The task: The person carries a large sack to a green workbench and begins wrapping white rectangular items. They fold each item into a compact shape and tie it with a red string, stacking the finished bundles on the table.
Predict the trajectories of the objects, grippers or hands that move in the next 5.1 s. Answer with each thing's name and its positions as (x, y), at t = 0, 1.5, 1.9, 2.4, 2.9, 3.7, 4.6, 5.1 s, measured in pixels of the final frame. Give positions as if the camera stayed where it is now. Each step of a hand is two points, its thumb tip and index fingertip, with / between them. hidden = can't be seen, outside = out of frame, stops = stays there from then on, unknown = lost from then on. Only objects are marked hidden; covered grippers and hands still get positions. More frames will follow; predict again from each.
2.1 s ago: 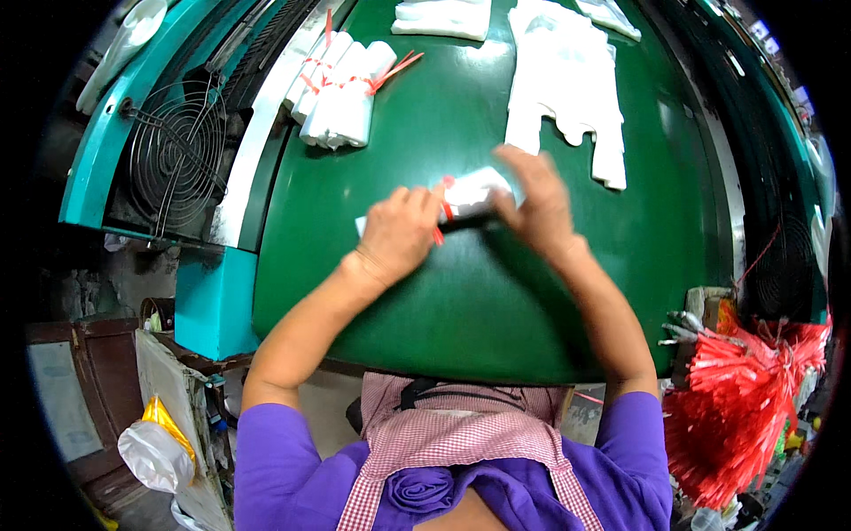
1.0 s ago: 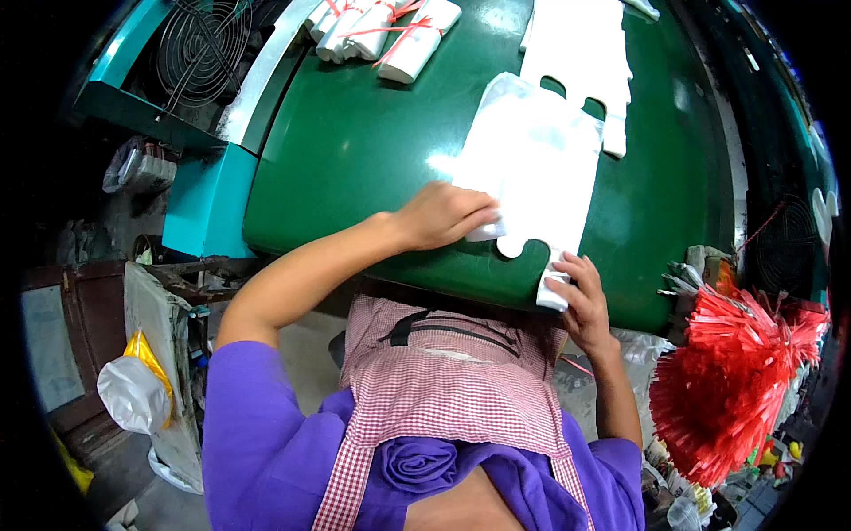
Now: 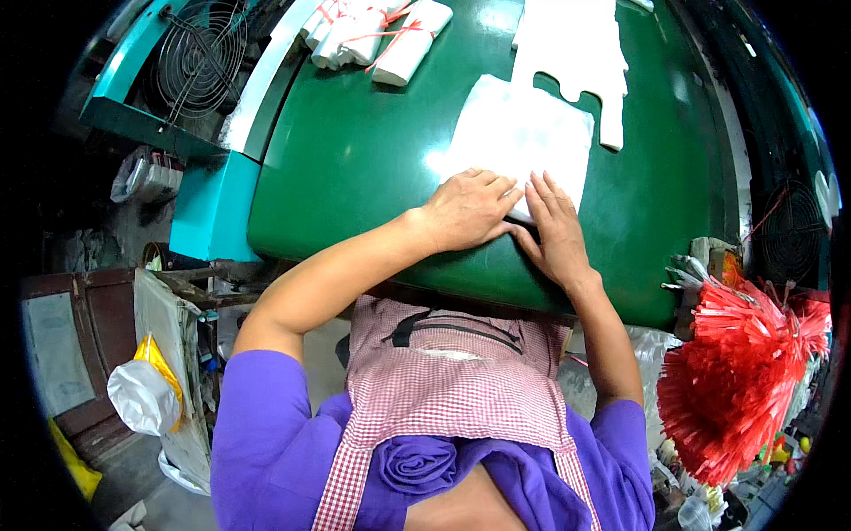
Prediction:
white plastic bag bundle: (520, 146) (525, 232) (515, 259) (519, 268) (487, 238) (493, 245) (511, 231) (477, 90)
red plastic string: hidden hidden hidden hidden (681, 329) (526, 190) (476, 257) (502, 109)
left hand: (510, 210)/(518, 189) (481, 207)/(486, 189) (482, 244)/(481, 227) (485, 243)/(491, 237) (466, 218)/(474, 210) (476, 218)/(487, 210) (481, 244)/(481, 240) (418, 96)/(413, 82)
right hand: (520, 226)/(531, 187) (531, 213)/(536, 207) (701, 309)/(695, 292) (580, 298)/(568, 299) (650, 325)/(658, 322) (506, 255)/(493, 259) (485, 228)/(481, 222) (484, 131)/(493, 97)

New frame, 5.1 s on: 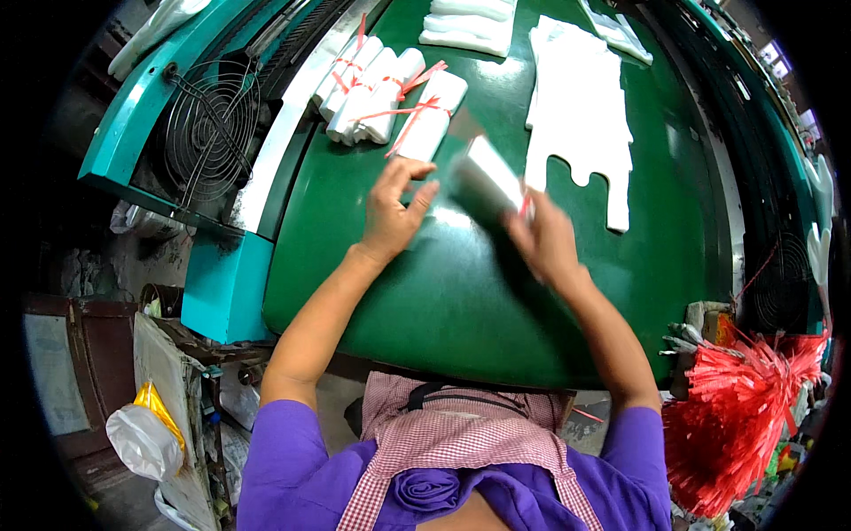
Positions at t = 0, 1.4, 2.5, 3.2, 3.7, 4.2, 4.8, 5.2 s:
white plastic bag bundle: (503, 186) (447, 109) stops
white plastic bag bundle: (580, 119) (516, 226) (520, 222) (498, 288) (492, 303) (489, 334) (498, 319) (498, 317)
red plastic string: (525, 206) (467, 106) stops
red plastic string: hidden hidden hidden hidden hidden (691, 322) (525, 318) (508, 298)
left hand: (445, 189)/(441, 173) (506, 279)/(503, 272) (475, 262)/(497, 251) (471, 288)/(490, 284) (468, 284)/(473, 268) (477, 331)/(480, 316) (496, 310)/(508, 297) (499, 298)/(503, 296)
right hand: (504, 223)/(514, 186) (547, 318)/(548, 294) (537, 313)/(515, 299) (532, 323)/(516, 300) (530, 298)/(533, 288) (656, 305)/(647, 298) (523, 338)/(510, 331) (510, 335)/(509, 322)

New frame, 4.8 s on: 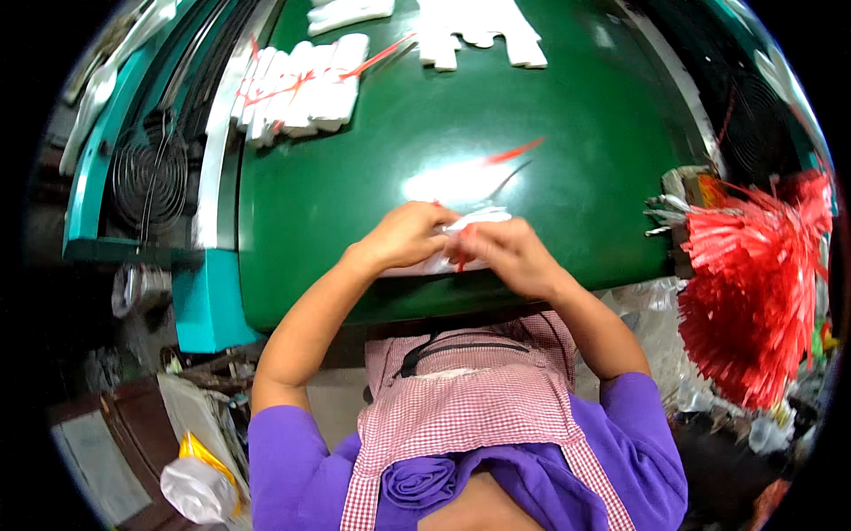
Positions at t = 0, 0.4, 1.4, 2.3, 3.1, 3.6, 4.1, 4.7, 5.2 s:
white plastic bag bundle: (445, 244) (440, 242) (431, 233) (389, 155) (334, 75) (352, 74) stops
white plastic bag bundle: hidden hidden (464, 13) (464, 13) (468, 19) (462, 166) (455, 204) (455, 190) (459, 172)
red plastic string: (468, 232) (442, 218) (418, 200) (431, 159) (361, 65) stops
left hand: (446, 238)/(453, 222) (441, 224)/(445, 222) (432, 208)/(435, 213) (307, 116)/(307, 106) (357, 101)/(356, 85) (432, 299)/(439, 244) (392, 320)/(414, 283) (430, 259)/(448, 243) (441, 221)/(439, 201)
right hand: (468, 250)/(455, 249) (460, 254)/(453, 242) (465, 251)/(460, 246) (437, 166)/(420, 130) (455, 31)/(465, 26) (461, 199)/(451, 161) (527, 310)/(509, 264) (463, 255)/(469, 247) (457, 248)/(460, 206)

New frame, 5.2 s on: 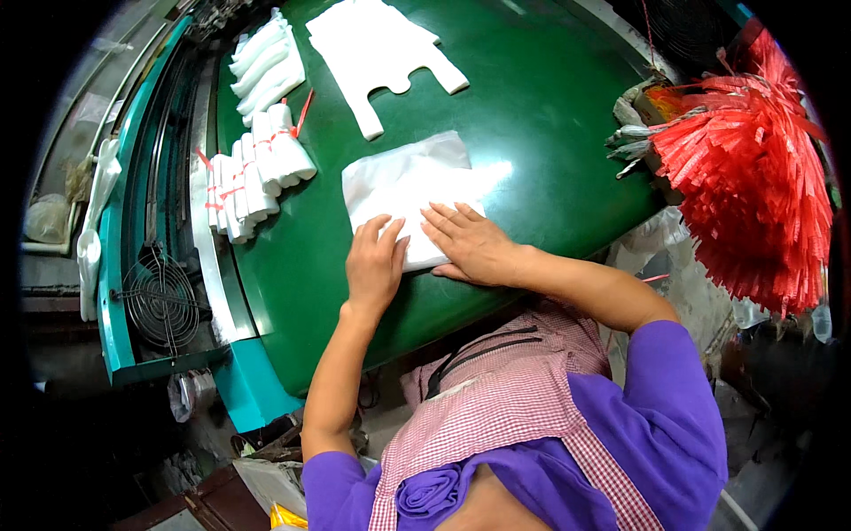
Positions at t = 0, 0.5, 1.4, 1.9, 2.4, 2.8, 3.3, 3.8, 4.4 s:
white plastic bag bundle: (412, 199) (405, 210) (429, 272) (431, 267) (410, 297) (410, 287) (438, 274) (415, 279) (304, 158)
red plastic string: hidden hidden hidden hidden (466, 127) (371, 234) (387, 251) (393, 264) (316, 134)
left hand: (413, 250)/(405, 233) (400, 274)/(404, 254) (425, 313)/(429, 284) (426, 274)/(415, 249) (394, 296)/(399, 278) (417, 278)/(426, 254) (413, 262)/(412, 260) (357, 239)/(351, 242) (332, 196)/(322, 176)
right hand: (439, 268)/(426, 229) (459, 222)/(440, 222) (472, 308)/(455, 261) (587, 103)/(597, 95) (441, 283)/(431, 279) (432, 280)/(437, 295) (425, 312)/(431, 301) (436, 311)/(433, 296) (350, 129)/(349, 116)

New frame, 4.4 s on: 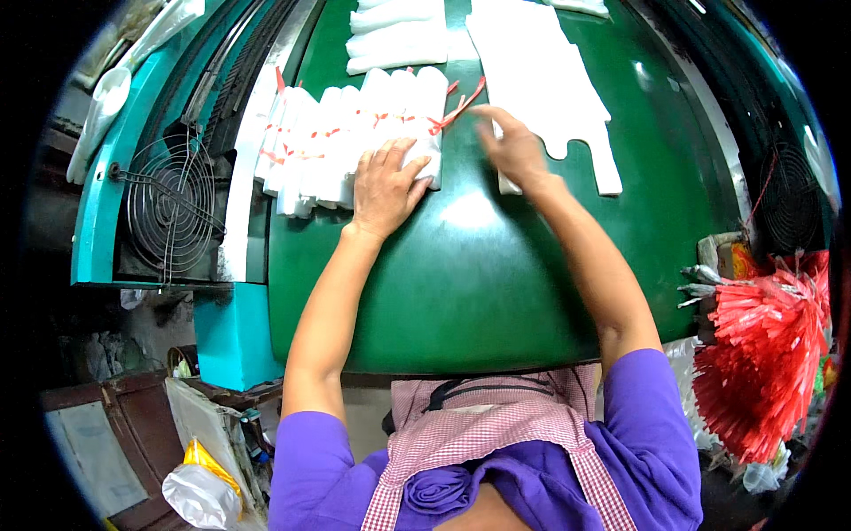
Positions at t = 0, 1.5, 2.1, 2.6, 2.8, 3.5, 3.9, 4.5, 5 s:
white plastic bag bundle: (423, 130) (433, 116) stops
white plastic bag bundle: (545, 93) (528, 239) (528, 244) (524, 241) (519, 317) (528, 323) (531, 319) (469, 339) (501, 328)
red plastic string: hidden hidden hidden hidden hidden hidden hidden (605, 266) (484, 261)
left hand: (424, 182)/(426, 157) (500, 280)/(502, 266) (509, 268)/(510, 246) (481, 290)/(498, 276) (464, 333)/(487, 326) (482, 349)/(507, 327) (508, 312)/(515, 281) (469, 332)/(486, 310) (494, 311)/(505, 303)
right hand: (478, 127)/(480, 112) (547, 285)/(540, 268) (512, 311)/(522, 260) (578, 300)/(553, 277) (551, 318)/(539, 283) (535, 370)/(548, 330) (629, 273)/(627, 257) (507, 401)/(516, 381) (535, 314)/(518, 334)

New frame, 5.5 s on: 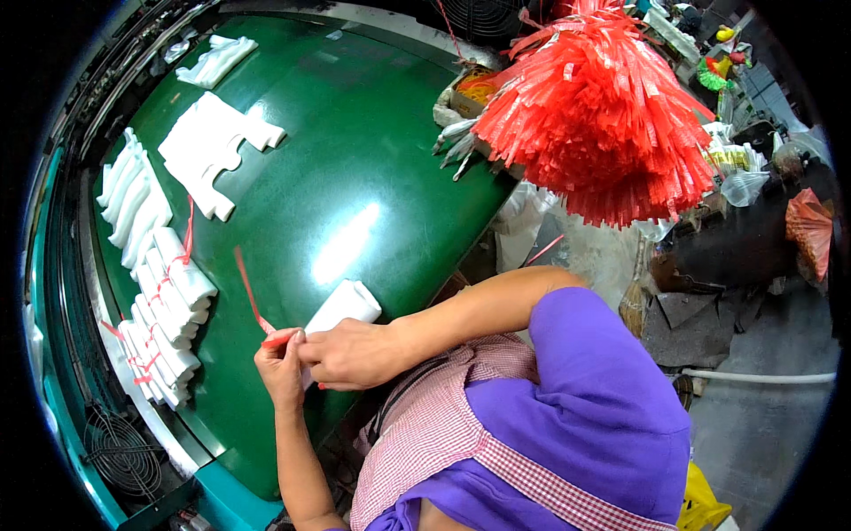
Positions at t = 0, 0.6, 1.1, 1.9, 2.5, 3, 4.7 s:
white plastic bag bundle: (332, 325) (336, 354) (186, 252) stops
white plastic bag bundle: hidden (212, 144) (212, 144) (298, 285) (305, 287) (299, 278) (328, 334)
red plastic string: (270, 335) (306, 348) (195, 234) stops
left hand: (297, 332)/(299, 331) (262, 323)/(262, 332) (223, 274)/(205, 255) (370, 391)/(339, 345) (335, 377)/(335, 371) (326, 336)/(321, 314) (333, 365)/(327, 345)
right hand: (325, 376)/(329, 364) (358, 376)/(351, 364) (211, 238)/(201, 221) (338, 315)/(306, 295) (446, 302)/(403, 301) (344, 316)/(348, 304) (381, 321)/(352, 311)

